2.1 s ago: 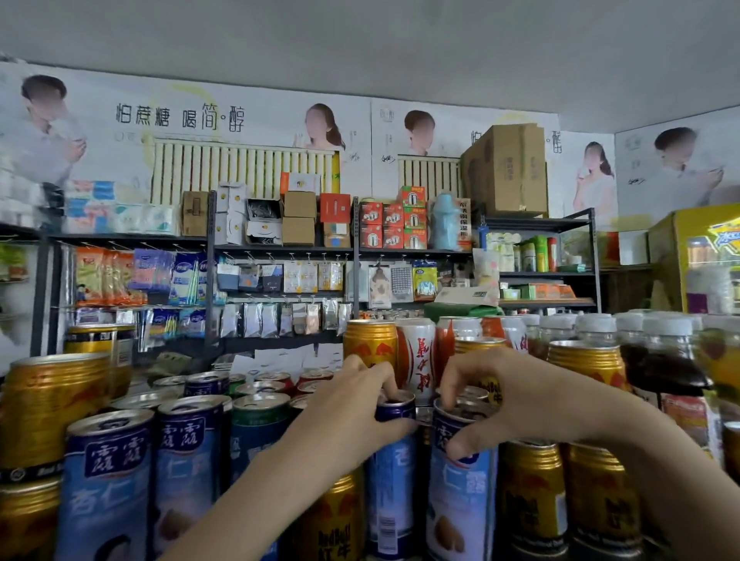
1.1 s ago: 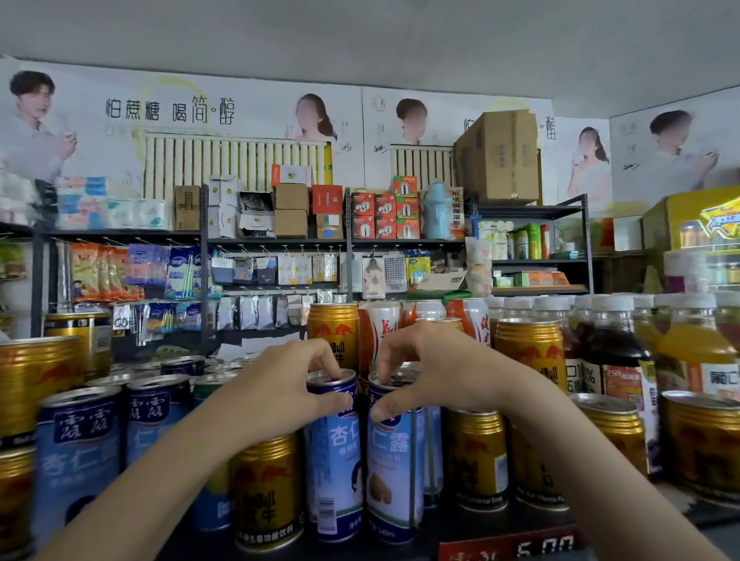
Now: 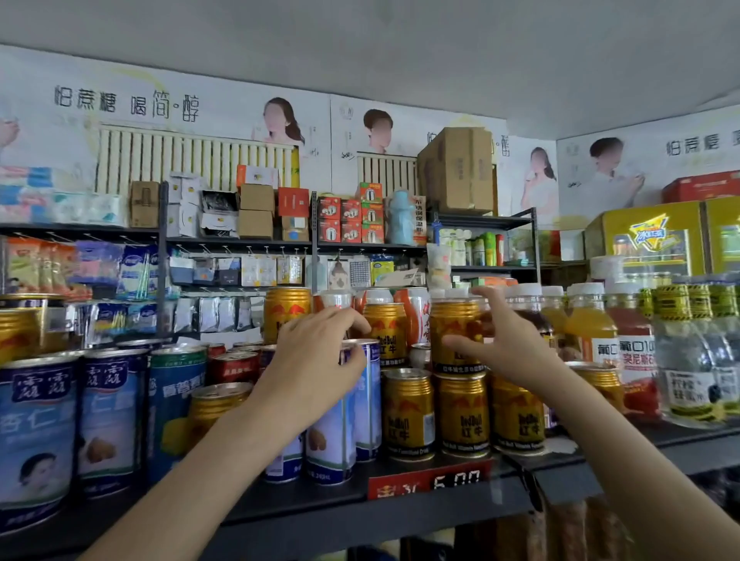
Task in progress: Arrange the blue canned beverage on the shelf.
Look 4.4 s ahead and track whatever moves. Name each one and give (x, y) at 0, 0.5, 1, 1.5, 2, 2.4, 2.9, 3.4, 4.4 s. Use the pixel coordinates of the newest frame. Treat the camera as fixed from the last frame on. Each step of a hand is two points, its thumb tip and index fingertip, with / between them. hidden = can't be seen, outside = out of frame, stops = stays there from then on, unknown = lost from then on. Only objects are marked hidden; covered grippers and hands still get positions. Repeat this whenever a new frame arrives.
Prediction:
gold Red Bull can: (458, 335) (465, 323) (517, 298) (520, 305) (533, 289) (473, 298) (434, 359) stops
orange and white can: (421, 357) (421, 357) (437, 357) (452, 357) (467, 313) (412, 291) (400, 310) (394, 319) (131, 446)
left hand: (365, 338)/(376, 322) (419, 336)/(421, 322) (458, 345)/(425, 342) (469, 352)/(440, 311) (480, 276)/(437, 251) (440, 236)/(388, 201) (425, 257)/(373, 222) (415, 266)/(362, 231) (176, 378)/(121, 360)
right hand: (437, 339)/(464, 282) (452, 335)/(482, 280) (503, 311)/(534, 257) (502, 321)/(538, 271) (513, 299)/(557, 254) (451, 307)/(489, 263) (425, 369)/(430, 345) (428, 326)/(424, 331) (259, 318)/(250, 321)

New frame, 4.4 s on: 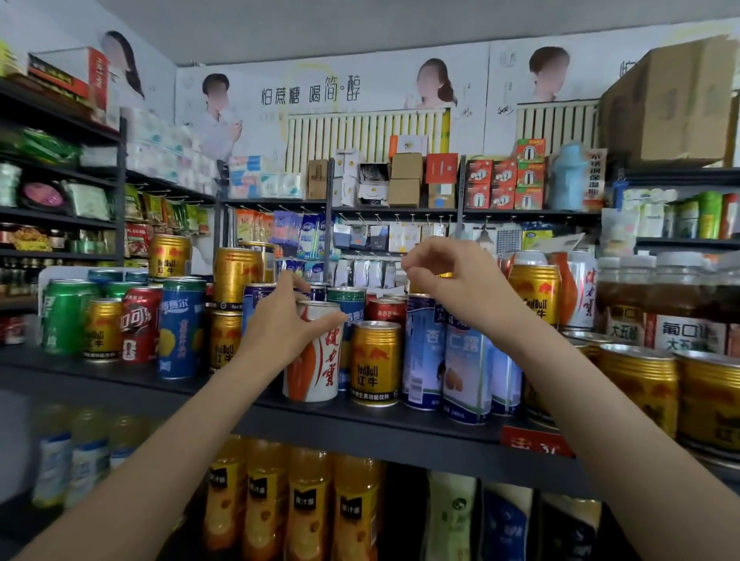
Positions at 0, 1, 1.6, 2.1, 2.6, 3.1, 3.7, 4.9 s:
gold Red Bull can: (637, 393) (637, 393) (617, 391) (610, 391) stops
orange and white can: (573, 290) (573, 290) (573, 290) (573, 290) (579, 290) (578, 278) (324, 206) (302, 224)
left hand: (344, 308)/(309, 289) (581, 336)/(576, 341) (578, 329)/(575, 340) (590, 329)/(580, 334) (545, 276)/(551, 261) (540, 276)/(549, 270) (344, 259)/(319, 212) (250, 259)/(264, 231)
right hand: (409, 264)/(401, 266) (651, 369)/(637, 354) (619, 356)/(610, 339) (619, 360)/(615, 352) (563, 281)/(572, 229) (556, 273)/(578, 235) (293, 207)/(335, 140) (269, 219)/(307, 164)

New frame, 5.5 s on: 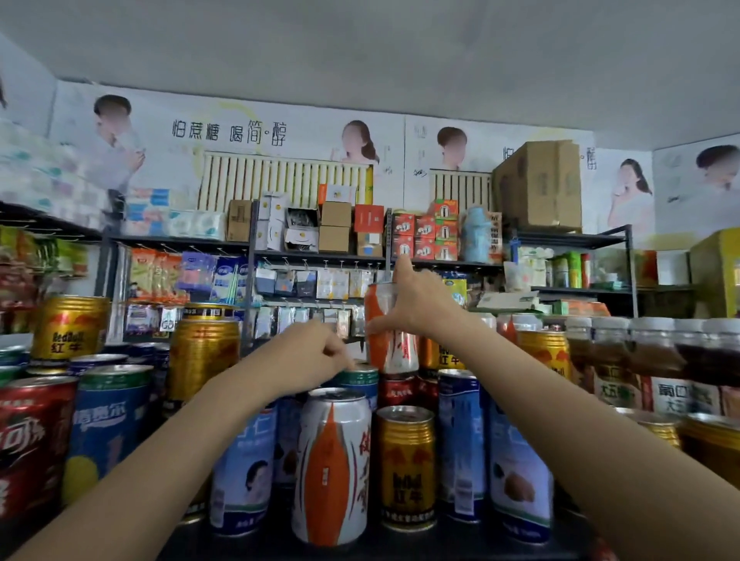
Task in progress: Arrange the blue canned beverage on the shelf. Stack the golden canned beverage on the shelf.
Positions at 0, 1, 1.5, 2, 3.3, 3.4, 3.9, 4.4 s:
gold Red Bull can: (641, 464) (641, 464) (641, 464) (640, 465) (613, 402) (613, 402) (613, 402) hidden
gold Red Bull can: outside outside outside (737, 476) (644, 466) stops
gold Red Bull can: (543, 362) (543, 362) (543, 362) (543, 362) (558, 366) (559, 366) (561, 368) (584, 372)
gold Red Bull can: hidden (549, 354) (549, 354) (549, 354) (569, 357) (568, 356) (580, 361) (630, 368)
left hand: (346, 352)/(357, 369) (556, 335)/(564, 335) (614, 390)/(623, 399) (666, 435)/(666, 416) (563, 345)/(564, 335) (567, 347)/(565, 333) (559, 345)/(560, 331) outside
right hand: (360, 327)/(391, 266) (612, 331)/(607, 329) (674, 417)/(654, 400) (701, 450)/(701, 412) (555, 350)/(573, 328) (554, 350)/(571, 329) (593, 335)/(571, 326) outside

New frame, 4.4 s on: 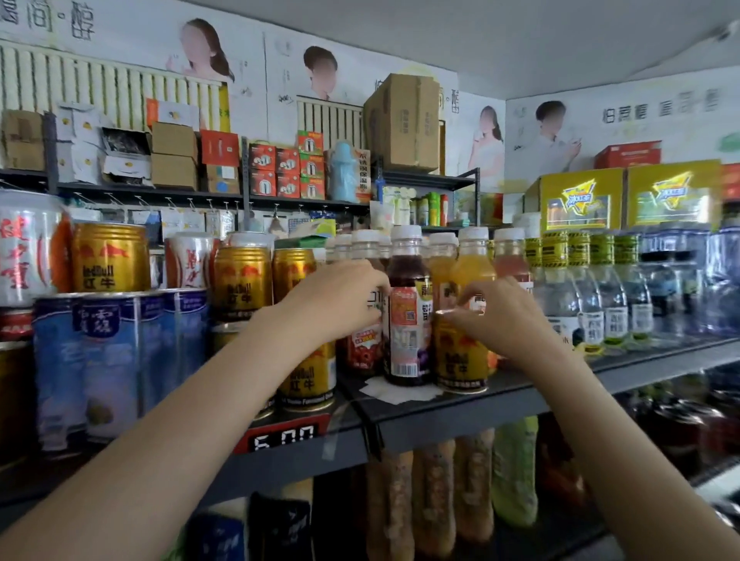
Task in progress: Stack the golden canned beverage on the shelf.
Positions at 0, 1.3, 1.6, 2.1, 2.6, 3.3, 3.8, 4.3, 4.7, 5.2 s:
gold Red Bull can: (461, 352) (296, 280) stops
orange and white can: (249, 239) (249, 239) (249, 239) (249, 239) (237, 246) (155, 128) outside (1, 157) outside (35, 156)
left hand: (384, 307)/(397, 286) (248, 265)/(259, 234) (245, 270)/(260, 233) (157, 232)/(184, 217) (111, 227)/(141, 215) (72, 187)/(86, 149) outside (44, 154)/(15, 96) (14, 145)/outside (71, 149)/(27, 105)
right hand: (440, 313)/(455, 304) (272, 275)/(296, 244) (273, 277)/(298, 235) (223, 222)/(240, 213) (216, 245)/(241, 232) (109, 76)/(152, 52) outside outside (100, 134)/(116, 142) (166, 263)/(182, 233)

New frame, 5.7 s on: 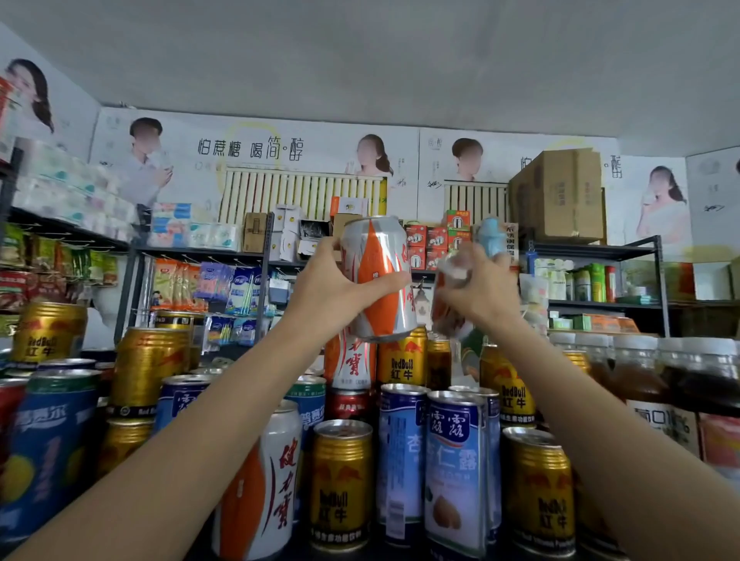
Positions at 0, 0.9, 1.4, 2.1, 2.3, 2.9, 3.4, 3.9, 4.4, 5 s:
gold Red Bull can: (401, 356) (401, 356) (401, 356) (401, 356) (401, 356) (401, 356) (401, 356) (401, 356) (402, 355) (616, 348)
orange and white can: (378, 278) (49, 439) (100, 483) (84, 487) (78, 486) (81, 478) (90, 479) stops
orange and white can: (453, 297) (108, 393) (165, 493) (191, 487) (182, 489) (204, 475) (190, 466) stops
left hand: (408, 273)/(354, 235) (72, 456)/(53, 359) (127, 492)/(96, 405) (127, 490)/(52, 383) (130, 516)/(19, 407) (123, 514)/(45, 404) (117, 465)/(64, 377) (323, 374)/(319, 309) (378, 325)/(384, 305) (535, 350)/(529, 340)
right hand: (438, 291)/(457, 248) (66, 411)/(150, 426) (118, 533)/(193, 453) (131, 529)/(235, 454) (123, 538)/(236, 466) (135, 540)/(240, 463) (148, 505)/(224, 433) (398, 334)/(412, 317) (381, 333)/(403, 318) (594, 321)/(603, 303)

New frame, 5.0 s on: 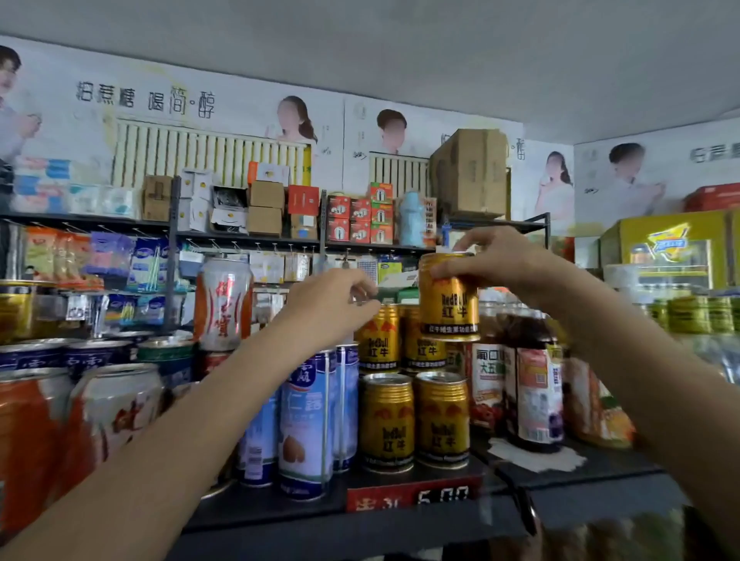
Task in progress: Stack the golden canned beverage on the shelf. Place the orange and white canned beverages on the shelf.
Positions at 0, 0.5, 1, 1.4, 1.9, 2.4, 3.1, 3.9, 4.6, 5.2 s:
blue almond drink can: (258, 440) (258, 440) (258, 440) (258, 440) (258, 440) (258, 440) (258, 440) (258, 423) (253, 425) (250, 432)
gold Red Bull can: (449, 296) (441, 343) stops
gold Red Bull can: (378, 337) (378, 337) (378, 337) (380, 339) (368, 308) (363, 328) (339, 339) stops
left hand: (383, 301)/(382, 293) (376, 338)/(379, 340) (324, 313)/(323, 320) (337, 304)/(339, 309) (337, 296)/(342, 301) (339, 298)/(343, 303) (321, 326)/(327, 329) (295, 388)/(296, 328) (275, 370)/(274, 330) (171, 353)/(180, 340)
right hand: (431, 274)/(446, 259) (424, 324)/(440, 308) (383, 302)/(385, 282) (373, 336)/(357, 296) (363, 312)/(360, 281) (359, 330)/(355, 297) (336, 327)/(324, 317) (277, 422)/(309, 337) (272, 413)/(310, 337) (188, 358)/(202, 329)

